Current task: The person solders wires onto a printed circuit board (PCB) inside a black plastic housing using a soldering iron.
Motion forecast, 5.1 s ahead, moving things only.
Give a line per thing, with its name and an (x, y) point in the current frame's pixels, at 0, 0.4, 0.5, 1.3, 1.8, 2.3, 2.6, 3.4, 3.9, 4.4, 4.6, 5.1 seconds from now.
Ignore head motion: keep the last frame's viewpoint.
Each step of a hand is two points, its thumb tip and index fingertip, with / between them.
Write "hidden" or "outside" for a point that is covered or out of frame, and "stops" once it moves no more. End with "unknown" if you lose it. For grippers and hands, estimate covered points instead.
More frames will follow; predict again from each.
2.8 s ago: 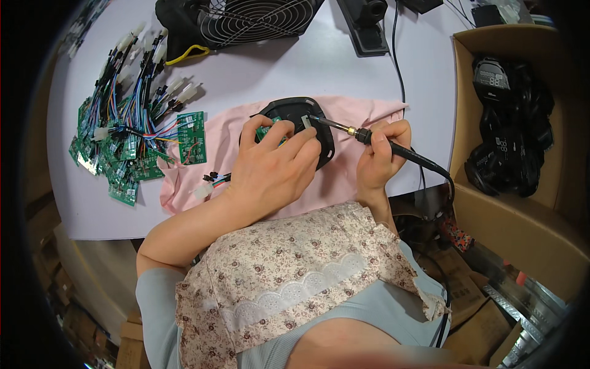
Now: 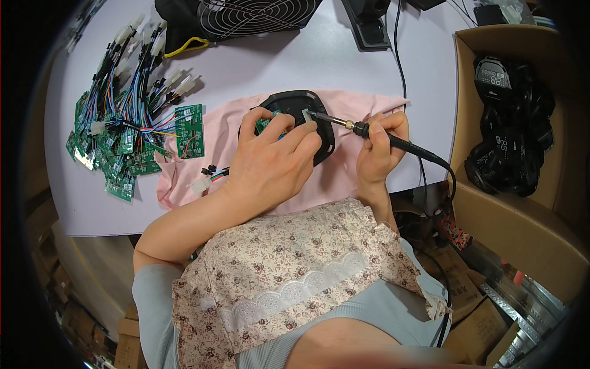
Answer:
black soldering iron: (369, 132) (368, 131) (369, 132) (379, 138) (370, 162) (370, 163) (370, 162) (370, 162) (370, 161) (370, 162) (391, 160) (396, 153)
black housing with fitted circuit board: (289, 126) (288, 127) (289, 127) (290, 128) (296, 126) (296, 127) (296, 127) (296, 127) (296, 126) (296, 127) (296, 127) (275, 132)
right hand: (375, 125)/(379, 130) (374, 125)/(379, 130) (374, 125)/(379, 130) (388, 132)/(390, 139) (377, 156)/(382, 160) (378, 157)/(383, 161) (379, 156)/(383, 160) (379, 157)/(383, 160) (379, 159)/(382, 160) (379, 158)/(382, 161) (396, 156)/(395, 158) (391, 150)/(388, 131)

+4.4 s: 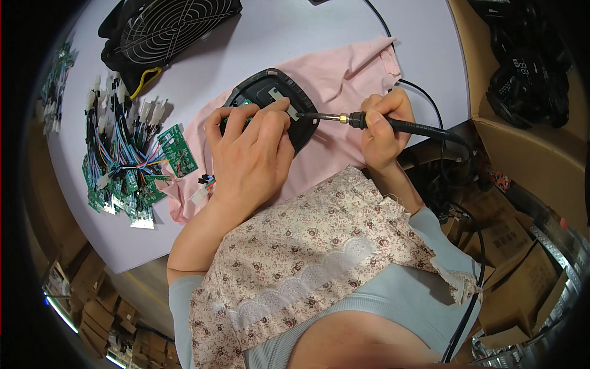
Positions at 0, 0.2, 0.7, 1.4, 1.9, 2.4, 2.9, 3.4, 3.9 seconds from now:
black soldering iron: (363, 120) (388, 110) (389, 102) (385, 83) (380, 80) (369, 67) (414, 23) (524, 44) (533, 54)
black housing with fitted circuit board: (270, 109) (270, 110) (258, 120) (149, 244) hidden hidden hidden hidden hidden
pink cloth: (308, 151) (308, 151) (308, 151) (271, 122) (277, 106) (284, 103) (275, 89) stops
right hand: (372, 113)/(379, 114) (393, 105)/(394, 107) (381, 100)/(371, 79) (359, 73)/(360, 64) (356, 73)/(353, 60) (348, 70)/(354, 49) (395, 18)/(408, 7) (511, 29)/(522, 26) (526, 33)/(536, 44)

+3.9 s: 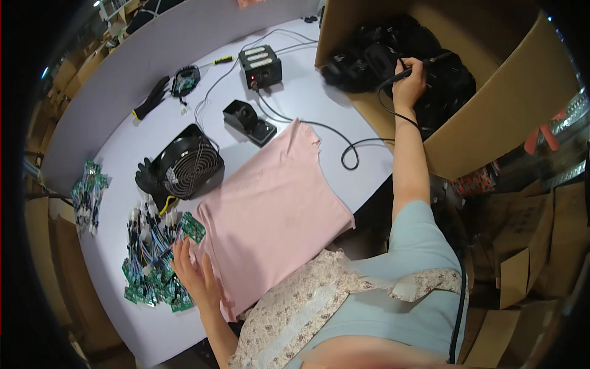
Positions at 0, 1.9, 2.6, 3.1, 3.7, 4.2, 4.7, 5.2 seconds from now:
black soldering iron: (410, 71) (283, 181) (269, 190) (279, 182) (290, 181) (297, 189) (290, 198) (289, 195)
black plastic housing: (380, 61) (259, 229) (253, 234) (253, 234) (253, 234) (259, 227) stops
green circuit board with wire harness: (192, 227) (186, 233) (229, 262) (250, 244) (239, 240) (252, 232) (256, 225) (258, 221)
left hand: (203, 257)/(187, 241) (175, 248)/(170, 240) (219, 228)/(226, 223) (239, 233)/(236, 216) (275, 255)/(227, 225) (274, 253)/(245, 225) (267, 255)/(245, 225) (261, 255)/(244, 224)
right hand: (396, 62)/(405, 61) (271, 207)/(275, 195) (248, 199)/(259, 194) (262, 206)/(271, 188) (277, 202)/(290, 185) (282, 209)/(278, 202) (275, 225)/(279, 203) (275, 224)/(277, 203)

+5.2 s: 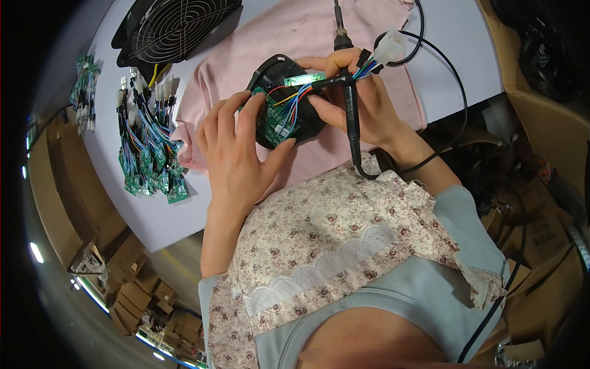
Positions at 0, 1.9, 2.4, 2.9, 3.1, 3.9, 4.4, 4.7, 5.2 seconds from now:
black soldering iron: (347, 63) (352, 63) (400, 63) (364, 87) (344, 88) (352, 92) (345, 92) (329, 101) (321, 107)
black plastic housing: (288, 100) (287, 104) (288, 103) (288, 103) (285, 103) (286, 102) (285, 102) (283, 104) (277, 106)
green circuit board with wire harness: (274, 118) (280, 110) (281, 109) (282, 108) (280, 108) (279, 112) (279, 109) (281, 107) (278, 104)
left hand: (282, 140)/(261, 95) (285, 133)/(275, 90) unknown
right hand: (312, 102)/(323, 71) (319, 98)/(328, 72) (354, 86)/(381, 54) (322, 108)/(344, 99) (316, 113)/(323, 103) (315, 112)/(329, 105) (317, 113)/(320, 111) (318, 120)/(307, 122) (315, 129)/(306, 129)

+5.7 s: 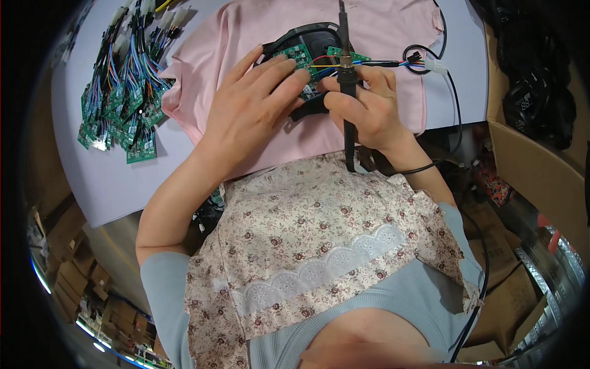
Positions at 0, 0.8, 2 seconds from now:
black soldering iron: (348, 87) (373, 105) (396, 30)
black plastic housing: (305, 71) (315, 70) (325, 61)
green circuit board with wire harness: (299, 71) (302, 73) (311, 67)
left hand: (294, 103)/(303, 74) (289, 118)/(310, 99) (300, 112)/(321, 93)
right hand: (333, 105)/(325, 101) (346, 118)/(348, 117) (393, 16)/(405, 23)

